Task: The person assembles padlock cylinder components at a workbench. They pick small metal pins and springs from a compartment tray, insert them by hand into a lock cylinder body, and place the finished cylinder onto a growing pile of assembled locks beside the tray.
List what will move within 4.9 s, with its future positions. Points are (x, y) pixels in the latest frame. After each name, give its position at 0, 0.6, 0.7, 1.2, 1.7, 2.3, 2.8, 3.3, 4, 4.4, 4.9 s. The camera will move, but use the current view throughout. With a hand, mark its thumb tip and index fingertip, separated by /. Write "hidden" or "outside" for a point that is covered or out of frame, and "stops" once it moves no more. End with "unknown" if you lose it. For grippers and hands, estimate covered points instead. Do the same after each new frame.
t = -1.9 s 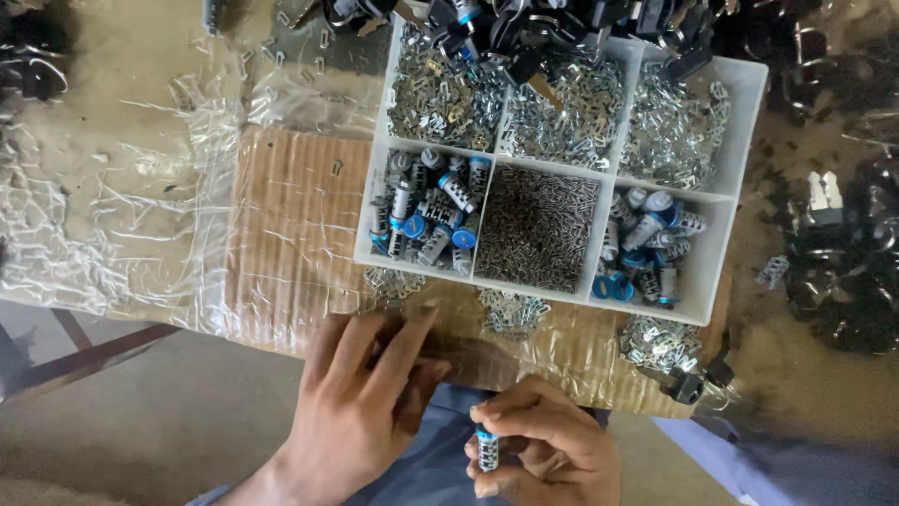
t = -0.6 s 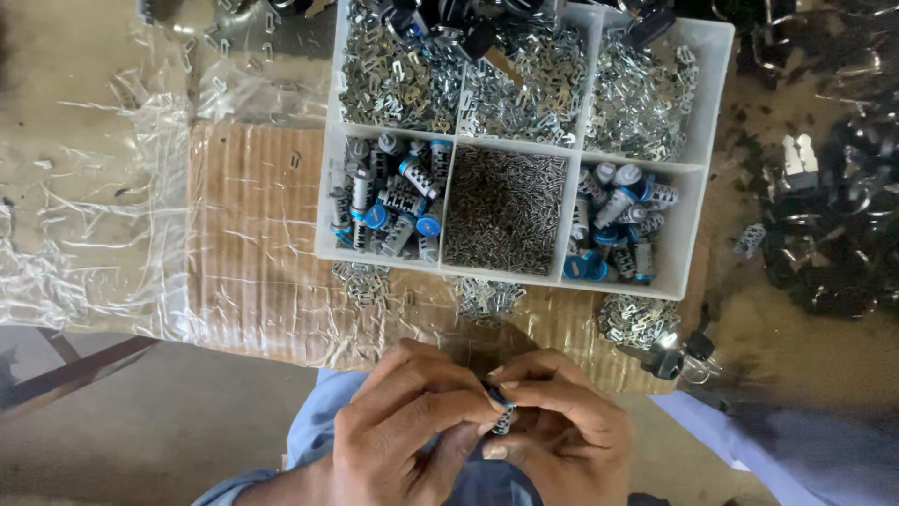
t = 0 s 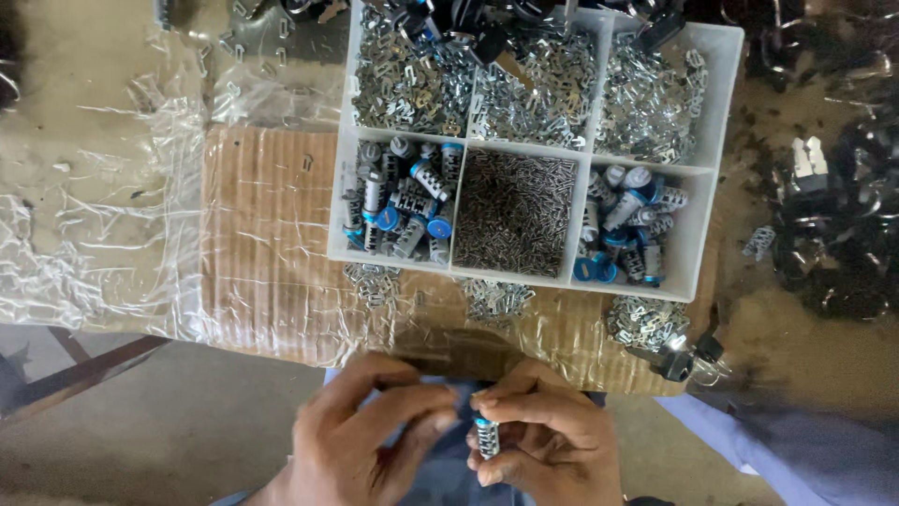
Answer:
grey lock cylinder with blue cap: (487, 436) (543, 429) (543, 429) (500, 429) (520, 426) (556, 422) (504, 452) (548, 428) (595, 442) (593, 448) (563, 434)
left hand: (449, 422)/(439, 399) (504, 438)/(509, 434) (529, 442)/(531, 432) (440, 393)/(429, 380) (409, 389)/(401, 377) (547, 438)/(552, 428) (487, 461)/(490, 415) (492, 425)/(499, 417) (560, 400)/(577, 359) (548, 392)/(563, 329) (475, 387)/(492, 372)
right hand: (478, 468)/(488, 413) (531, 450)/(553, 402) (530, 452)/(551, 405) (490, 453)/(502, 402) (507, 449)/(526, 399) (535, 450)/(569, 403) (499, 474)/(507, 432) (535, 450)/(559, 403) (577, 467)/(607, 418) (579, 476)/(613, 430) (549, 461)/(583, 406)

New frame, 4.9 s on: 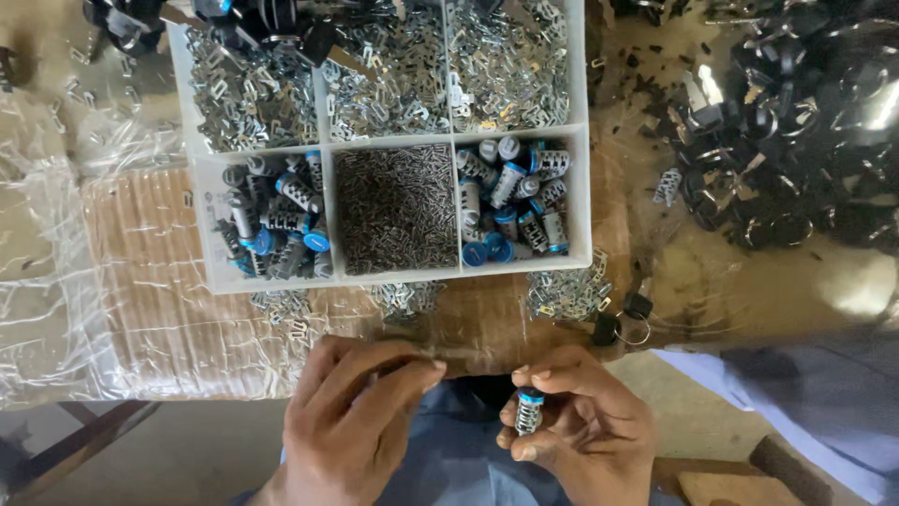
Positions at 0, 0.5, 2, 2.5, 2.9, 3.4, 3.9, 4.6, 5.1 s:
grey lock cylinder with blue cap: (528, 412) (499, 443) (467, 436) hidden hidden hidden hidden hidden hidden
black-headed keys on a ring: (624, 320) (624, 320) (410, 454) hidden hidden hidden hidden hidden hidden
grey lock cylinder with blue cap: hidden hidden hidden (549, 165) (500, 150) (476, 193) (479, 224) (470, 217) (472, 212)
left hand: (425, 384)/(433, 368) (498, 452)/(508, 425) (453, 444)/(425, 435) (405, 220)/(384, 214) (420, 210)/(408, 193) (439, 230)/(418, 201) (442, 231)/(415, 209) (435, 234)/(397, 220) (433, 233)/(394, 207)
right hand: (519, 441)/(542, 381) (505, 448)/(511, 408) (482, 451)/(497, 429) (577, 185)/(567, 160) (510, 135)/(487, 75) (487, 223)/(484, 165) (485, 243)/(495, 206) (474, 240)/(479, 189) (478, 228)/(482, 176)

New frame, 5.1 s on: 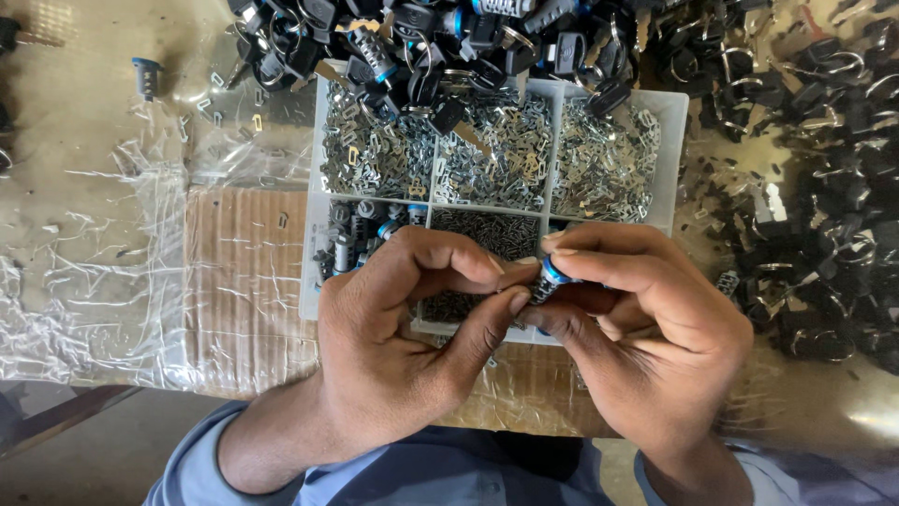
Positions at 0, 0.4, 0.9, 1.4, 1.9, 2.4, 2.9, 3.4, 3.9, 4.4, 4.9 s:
grey lock cylinder with blue cap: (548, 280) (536, 282) (558, 263) (556, 267) (549, 278) (548, 278) (554, 277) (556, 281) (559, 269) (629, 457) (588, 443)
left hand: (512, 294)/(483, 266) (519, 297)/(490, 265) (503, 273)/(503, 259) (506, 268)/(491, 257) (523, 291)/(514, 274) (511, 294)/(506, 272) (505, 263)/(501, 251) (529, 292)/(518, 276) (517, 286)/(506, 262) (625, 384)/(625, 362) (869, 172)/(896, 155)
right hand: (549, 294)/(565, 250) (537, 300)/(553, 264) (553, 287)/(579, 232) (549, 286)/(577, 241) (547, 296)/(571, 254) (548, 293)/(572, 254) (551, 293)/(578, 258) (555, 293)/(579, 262) (553, 286)/(584, 244) (599, 490)/(651, 450) (572, 463)/(601, 433)

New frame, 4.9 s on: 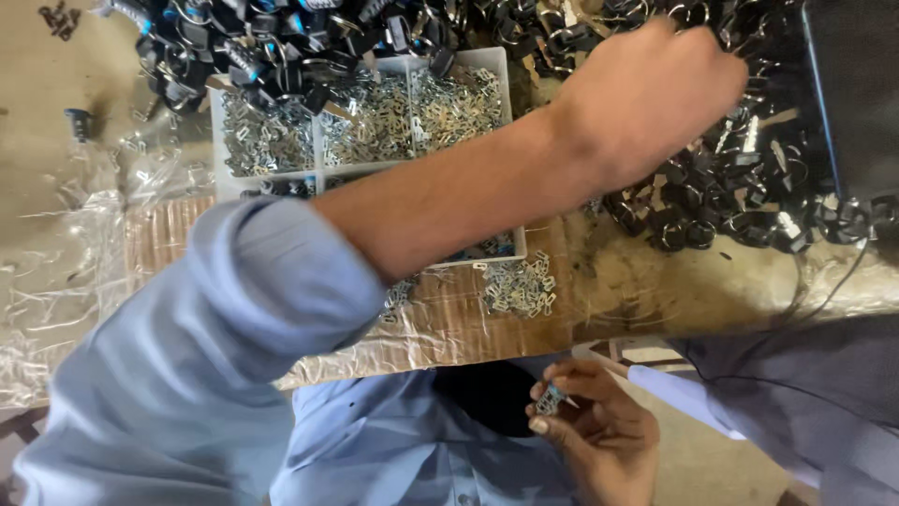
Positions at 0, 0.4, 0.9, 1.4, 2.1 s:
grey lock cylinder with blue cap: (549, 399) (553, 385) (554, 369) (749, 371) (632, 307)
black-headed keys on a ring: hidden (350, 422) (414, 471) (473, 419) (566, 336)
left hand: (695, 97)/(709, 79) (344, 391)/(365, 392) (421, 471)/(435, 452) (598, 381)/(619, 328) (422, 404)/(417, 395)
right hand: (539, 423)/(558, 387) (541, 404)/(561, 370) (542, 400)/(565, 356) (710, 384)/(777, 360) (608, 331)/(649, 300)

